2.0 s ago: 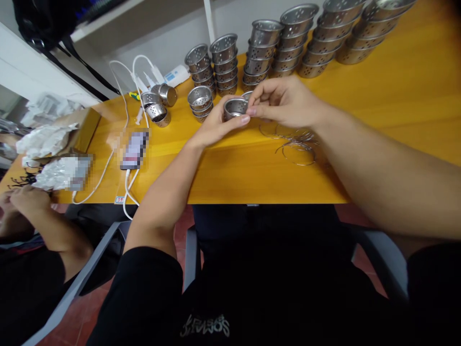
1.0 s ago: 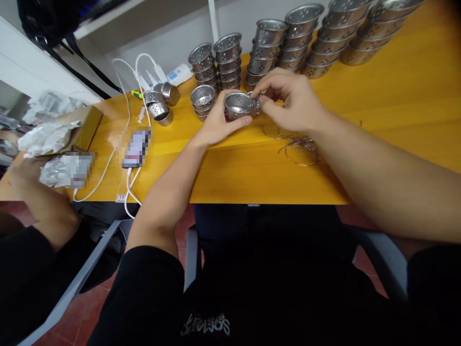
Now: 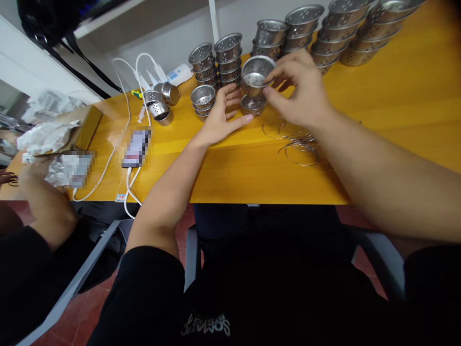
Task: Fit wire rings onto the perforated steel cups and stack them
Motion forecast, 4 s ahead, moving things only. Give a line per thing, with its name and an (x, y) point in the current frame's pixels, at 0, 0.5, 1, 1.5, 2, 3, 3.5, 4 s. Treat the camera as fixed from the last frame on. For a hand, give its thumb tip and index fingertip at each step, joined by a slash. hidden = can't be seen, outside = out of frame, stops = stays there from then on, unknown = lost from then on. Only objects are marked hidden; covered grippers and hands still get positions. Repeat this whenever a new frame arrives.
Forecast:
perforated steel cup: (257, 75) (254, 95) stops
perforated steel cup: (203, 97) (203, 97) (203, 97) (203, 97) (204, 98) (203, 86) (228, 100) (227, 101)
left hand: (250, 122)/(240, 83) (250, 129)/(243, 94) (249, 130)/(244, 93) (218, 89)/(200, 67) (214, 106)/(194, 95) (221, 97)/(197, 69) (236, 113)/(224, 89) (240, 110)/(226, 88)
right hand: (257, 93)/(261, 87) (260, 106)/(259, 102) (256, 106)/(257, 97) (280, 100)/(281, 88) unknown

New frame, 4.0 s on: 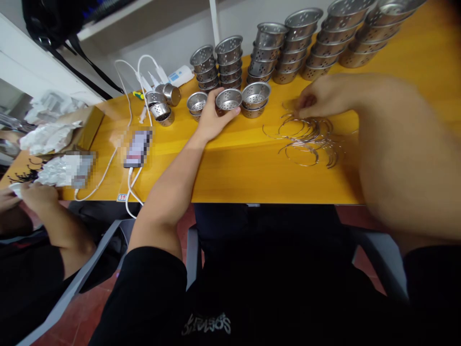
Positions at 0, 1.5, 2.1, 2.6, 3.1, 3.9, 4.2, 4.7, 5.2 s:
perforated steel cup: (228, 102) (226, 102) (225, 97) (225, 101) (227, 101) (241, 105) (243, 106) (240, 109) (242, 110)
thin wire ring: (292, 107) (285, 73) (277, 77) (277, 78) (278, 77) (253, 98) (253, 97) (248, 104) (248, 105)
left hand: (240, 110)/(227, 89) (242, 114)/(226, 92) (236, 105)/(223, 83) (239, 111)/(226, 87) (238, 113)/(230, 84) (254, 126)/(243, 92) (258, 127)/(244, 94) (249, 122)/(245, 98) (254, 127)/(246, 99)
right hand: (296, 115)/(300, 113) (283, 76)/(278, 76) (275, 82)/(273, 81) (273, 86)/(272, 83) (270, 85)/(271, 82) (243, 99)/(245, 103) (240, 102)/(245, 99) (247, 108)/(253, 107) (244, 111)/(254, 109)

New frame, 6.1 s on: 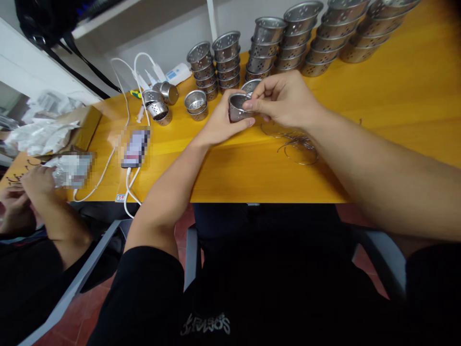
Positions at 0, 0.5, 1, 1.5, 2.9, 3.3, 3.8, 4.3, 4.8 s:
perforated steel cup: (240, 107) (236, 102) (235, 102) (236, 99) (253, 82) stops
left hand: (250, 125)/(244, 96) (246, 119)/(238, 88) (244, 118)/(235, 81) (244, 118)/(233, 74) (246, 122)/(238, 91) (245, 123)/(240, 94) (232, 102)/(228, 81) (210, 113)/(187, 87) (214, 106)/(195, 96)
right hand: (240, 109)/(252, 108) (244, 96)/(245, 92) (242, 113)/(241, 104) (241, 117)/(239, 106) (254, 94)/(261, 87) (254, 93)/(262, 87) (275, 77)/(278, 67) (288, 115)/(285, 112) (293, 115)/(291, 117)

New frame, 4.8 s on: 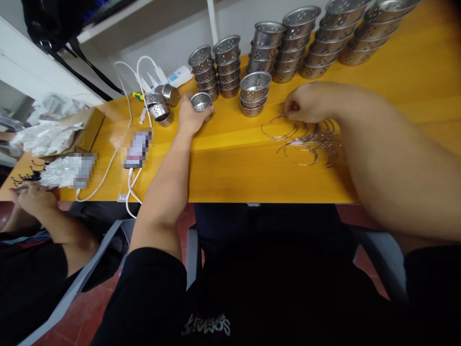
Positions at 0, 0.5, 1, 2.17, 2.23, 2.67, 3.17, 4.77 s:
perforated steel cup: (201, 102) (198, 98) (220, 95) (223, 96) (223, 97) (229, 99) (227, 97) hidden
thin wire ring: (282, 113) (289, 100) (296, 64) (279, 74) (278, 74) (277, 76) (277, 77) (259, 91)
left hand: (215, 108)/(196, 97) (210, 106)/(192, 90) (238, 106)/(220, 78) (232, 102)/(228, 80) (235, 102)/(230, 81) (233, 113)/(226, 90) (236, 104)/(227, 84) unknown
right hand: (294, 116)/(291, 118) (294, 102)/(292, 100) (300, 65)/(290, 62) (282, 74)/(277, 77) (280, 74)/(276, 78) (280, 76)/(275, 78) (274, 78)/(277, 81) (249, 92)/(264, 92)

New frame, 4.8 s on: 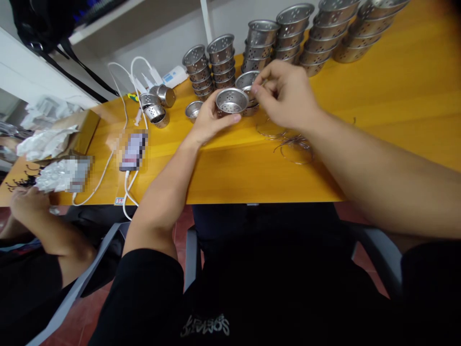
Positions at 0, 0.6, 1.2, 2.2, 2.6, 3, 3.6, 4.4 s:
perforated steel cup: hidden (238, 108) (239, 109) (236, 109) (235, 109) (232, 103) (246, 63) (251, 71)
thin wire ring: (253, 90) (248, 96) (247, 95) (242, 104) (241, 105) (244, 100) hidden hidden
right hand: (243, 92)/(258, 92) (236, 98)/(252, 100) (235, 97)/(248, 99) (240, 113)/(248, 106) (237, 114)/(246, 106) (239, 107)/(240, 102) (255, 87)/(253, 81) (259, 77)/(252, 76)

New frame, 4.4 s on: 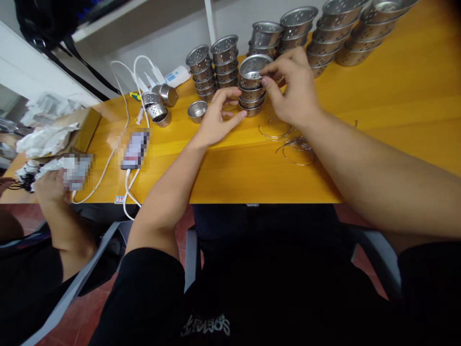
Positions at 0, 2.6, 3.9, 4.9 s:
perforated steel cup: (197, 111) (216, 106) (217, 101) (218, 96)
thin wire ring: hidden (293, 122) (311, 56) (301, 59)
left hand: (249, 113)/(243, 95) (220, 122)/(213, 99) (232, 112)/(217, 93) (218, 96)/(220, 87)
right hand: (263, 78)/(256, 76) (294, 129)/(290, 119) (317, 63)/(312, 57) (306, 61)/(299, 59)

